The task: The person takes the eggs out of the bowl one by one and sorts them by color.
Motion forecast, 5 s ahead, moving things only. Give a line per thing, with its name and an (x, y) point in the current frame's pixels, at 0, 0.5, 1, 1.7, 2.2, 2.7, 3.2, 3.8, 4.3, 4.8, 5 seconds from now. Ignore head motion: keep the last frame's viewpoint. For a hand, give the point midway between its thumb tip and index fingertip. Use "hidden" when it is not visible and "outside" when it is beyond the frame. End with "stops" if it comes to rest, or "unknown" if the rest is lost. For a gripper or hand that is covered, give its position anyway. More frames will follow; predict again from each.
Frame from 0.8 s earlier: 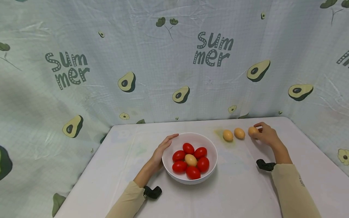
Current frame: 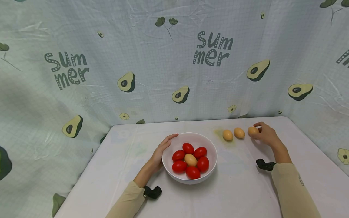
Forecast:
right hand: (251, 130) (252, 127) (240, 120) (214, 123) (195, 132) (182, 144) (180, 153) (181, 157) (182, 159) stops

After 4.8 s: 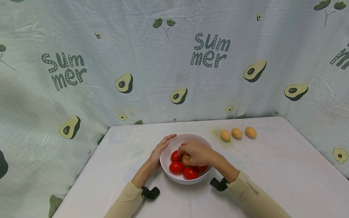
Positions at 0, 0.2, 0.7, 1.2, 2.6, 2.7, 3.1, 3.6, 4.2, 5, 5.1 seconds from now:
tan egg: (187, 160) (186, 160) (187, 160) (186, 160) (191, 150) (192, 149) (196, 146) (205, 140) (216, 132) (230, 125) (232, 124)
right hand: (180, 161) (180, 161) (181, 163) (181, 163) (185, 154) (186, 153) (189, 149) (198, 143) (209, 134) (223, 127) (224, 127)

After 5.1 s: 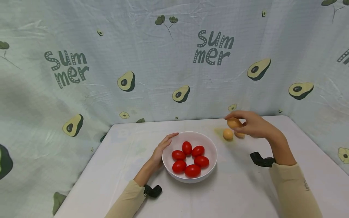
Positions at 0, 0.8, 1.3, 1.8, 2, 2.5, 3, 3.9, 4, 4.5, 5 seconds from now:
tan egg: (234, 124) (252, 120) (266, 123) (272, 127) (272, 128) (273, 128) (270, 131) stops
right hand: (227, 126) (244, 121) (258, 121) (266, 125) (268, 126) (271, 127) (268, 130) (268, 130) (268, 130) (267, 126) (253, 117)

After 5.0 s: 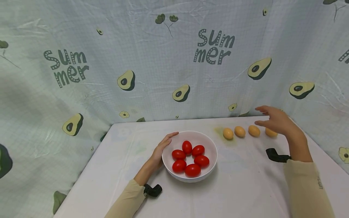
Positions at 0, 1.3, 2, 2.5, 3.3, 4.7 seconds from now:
right hand: (253, 117) (212, 123) (195, 135) (176, 154) (173, 167) (173, 167)

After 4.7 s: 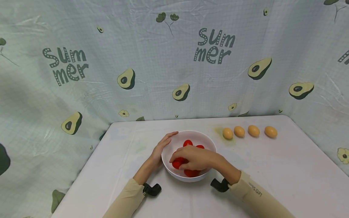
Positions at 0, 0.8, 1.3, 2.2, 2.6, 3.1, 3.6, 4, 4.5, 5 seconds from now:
red egg: (179, 163) (185, 150) (196, 141) (215, 133) (224, 132) (232, 141) (233, 147) stops
right hand: (173, 166) (179, 154) (190, 145) (210, 135) (219, 135) (226, 142) (229, 147) (228, 149) (229, 149) (229, 146)

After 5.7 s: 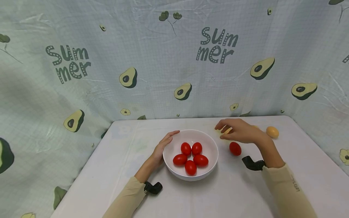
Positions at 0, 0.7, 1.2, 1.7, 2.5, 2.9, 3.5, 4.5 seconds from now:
right hand: (215, 134) (189, 136) (178, 147) (174, 156) (176, 166) (177, 167) (177, 163) (181, 158)

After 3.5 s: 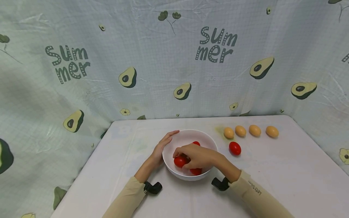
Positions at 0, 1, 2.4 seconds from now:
red egg: (181, 161) (184, 156) (217, 140)
right hand: (176, 163) (180, 158) (211, 142)

